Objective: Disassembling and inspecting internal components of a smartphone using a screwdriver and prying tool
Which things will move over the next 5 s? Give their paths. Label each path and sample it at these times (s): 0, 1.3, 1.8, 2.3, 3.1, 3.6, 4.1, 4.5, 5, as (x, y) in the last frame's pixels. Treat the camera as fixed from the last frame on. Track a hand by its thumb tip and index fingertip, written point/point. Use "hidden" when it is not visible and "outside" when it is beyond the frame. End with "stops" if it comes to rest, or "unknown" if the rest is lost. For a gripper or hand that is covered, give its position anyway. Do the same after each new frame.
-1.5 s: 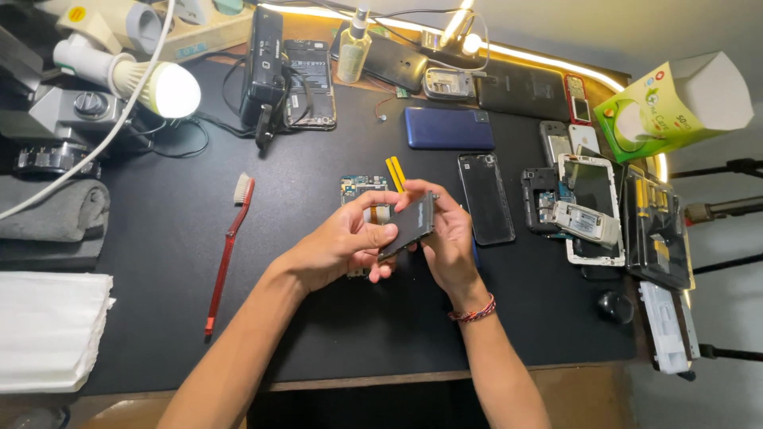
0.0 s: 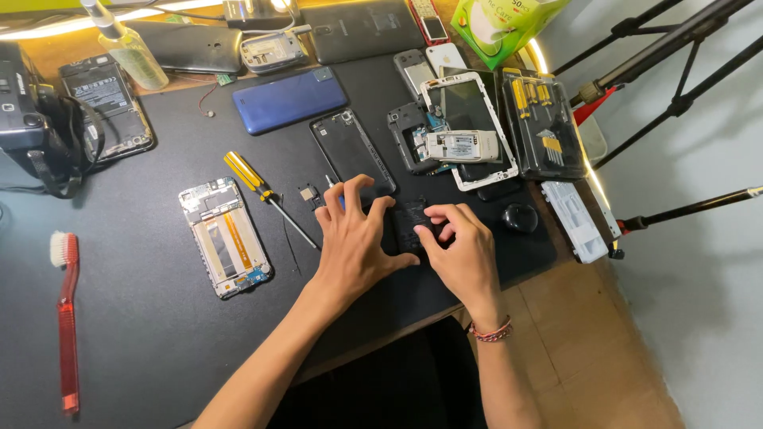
left hand: (406, 266)/(387, 209) (168, 212)/(168, 193) (181, 226)/(166, 192) (181, 224)/(171, 219) stops
right hand: (419, 228)/(427, 214) (207, 222)/(201, 207) (200, 217)/(197, 210) (201, 218)/(184, 212) (211, 215)/(201, 208) (218, 214)/(209, 205) (218, 214)/(208, 205) (212, 215)/(199, 205) (218, 213)/(210, 210)

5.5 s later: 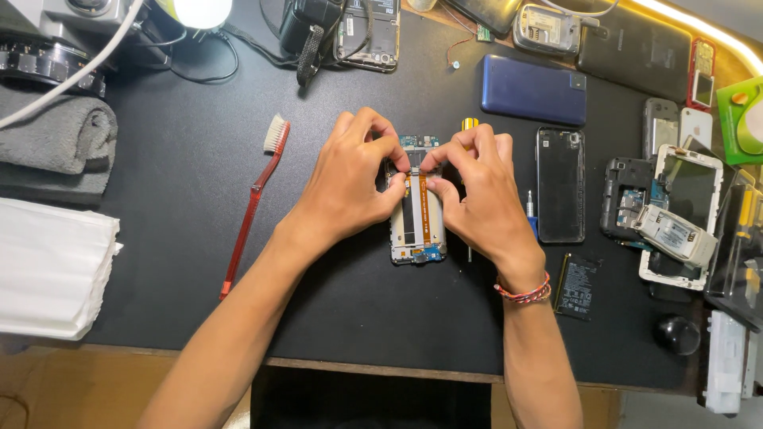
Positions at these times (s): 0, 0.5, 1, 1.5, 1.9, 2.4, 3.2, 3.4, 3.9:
left hand: (398, 177)/(396, 170) (397, 177)/(396, 170) (412, 215)/(416, 187) (418, 232)/(415, 202) stops
right hand: (429, 180)/(428, 168) (429, 182)/(433, 177) (453, 245)/(448, 240) (430, 246)/(432, 251) (433, 244)/(436, 250) (438, 249)/(440, 257) (435, 241)/(437, 243) (439, 235)/(435, 237) (439, 244)/(433, 248)

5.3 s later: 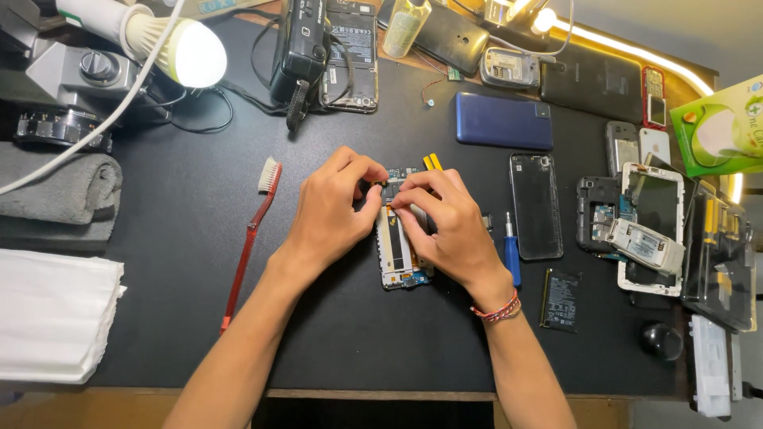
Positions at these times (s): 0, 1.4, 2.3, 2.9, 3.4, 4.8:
opened smartphone with exposed circuit board: (399, 231) (395, 231) (397, 232) (397, 247) (427, 228) (417, 207)
left hand: (377, 190)/(383, 180) (376, 193)/(382, 182) (380, 224)/(376, 178) (381, 233)/(366, 192) (425, 213)/(433, 184) (405, 199)/(398, 197)
right hand: (402, 204)/(399, 207) (408, 211)/(393, 211) (403, 215)/(401, 174) (400, 213)/(385, 186) (450, 198)/(482, 163) (435, 204)/(461, 182)

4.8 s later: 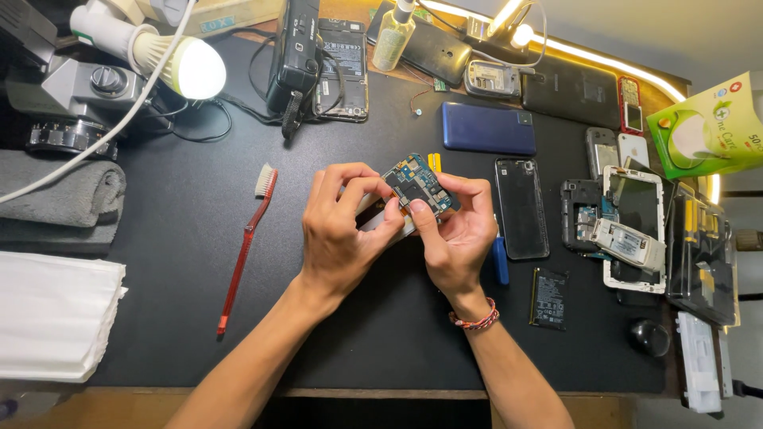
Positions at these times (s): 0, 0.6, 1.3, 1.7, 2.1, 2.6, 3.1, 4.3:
opened smartphone with exposed circuit board: (404, 205) (394, 206) (401, 205) (396, 208) (402, 218) (410, 225) (407, 226) (405, 230)
left hand: (392, 197)/(385, 195) (386, 197)/(378, 198) (386, 199)/(391, 191) (391, 201)/(385, 205) (384, 205)/(395, 201) (379, 206)/(396, 200) (383, 194)/(387, 173) (379, 183)/(396, 189)
right hand: (421, 202)/(445, 182) (417, 198)/(441, 179) (425, 194)/(448, 175) (421, 192)/(444, 169) (425, 188)/(443, 161) (431, 184)/(446, 153) (428, 188)/(441, 155) (449, 187)/(440, 160)

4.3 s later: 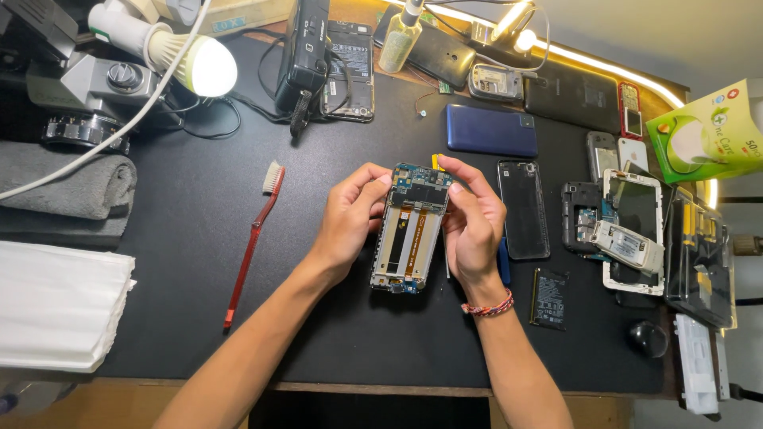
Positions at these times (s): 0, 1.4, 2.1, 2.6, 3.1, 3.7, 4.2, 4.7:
opened smartphone with exposed circuit board: (409, 228) (409, 260) (408, 260) (398, 251) (396, 250) (393, 251) stops
blue-handled screwdriver: (504, 256) (528, 249) (489, 233) (437, 205) (442, 193) (431, 188) (423, 190) (409, 187)
left hand: (385, 181)/(401, 188) (401, 215)/(409, 205) (393, 204)/(400, 198) (377, 188)/(393, 185) (398, 192)/(403, 193) (350, 186)/(385, 178) (341, 183)/(372, 173) (344, 184)/(374, 177)
right hand: (453, 186)/(445, 160) (506, 243)/(518, 236) (476, 233)/(478, 226) (424, 198)/(419, 191) (427, 197)/(444, 180) (428, 189)/(430, 182) (420, 193)/(426, 185) (401, 193)/(421, 166)

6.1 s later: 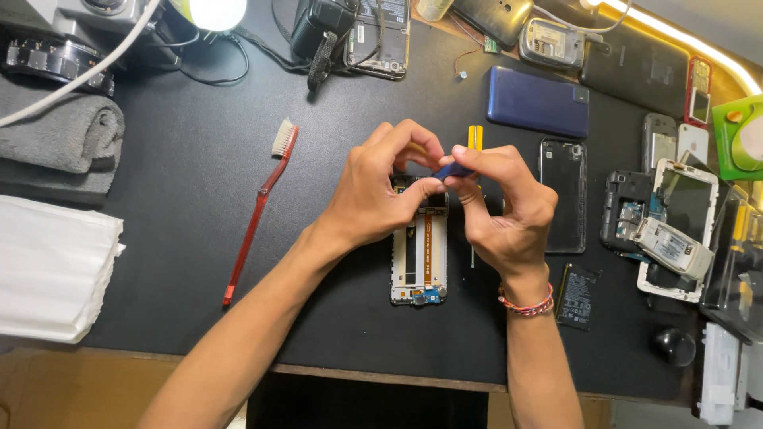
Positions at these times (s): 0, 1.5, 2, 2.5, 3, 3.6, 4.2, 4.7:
opened smartphone with exposed circuit board: (418, 240) (422, 239) (421, 239) (421, 240) (423, 240) (425, 241) (428, 250) (431, 256)
blue-handled screwdriver: (449, 172) (454, 179) (455, 171) (451, 173) (456, 177) (454, 179) (458, 176) (464, 180)
left hand: (449, 182)/(439, 159) (450, 190)/(444, 173) (444, 186)/(447, 175) (446, 187)/(448, 176) (449, 189)/(439, 174) (447, 192)/(439, 174) (450, 195)/(452, 178) (451, 196)/(446, 176)
right hand: (445, 170)/(455, 148) (446, 178)/(465, 159) (447, 177)/(469, 157) (454, 170)/(464, 147) (447, 179)/(471, 162) (450, 178)/(467, 164) (451, 179)/(476, 163) (454, 184)/(481, 162)

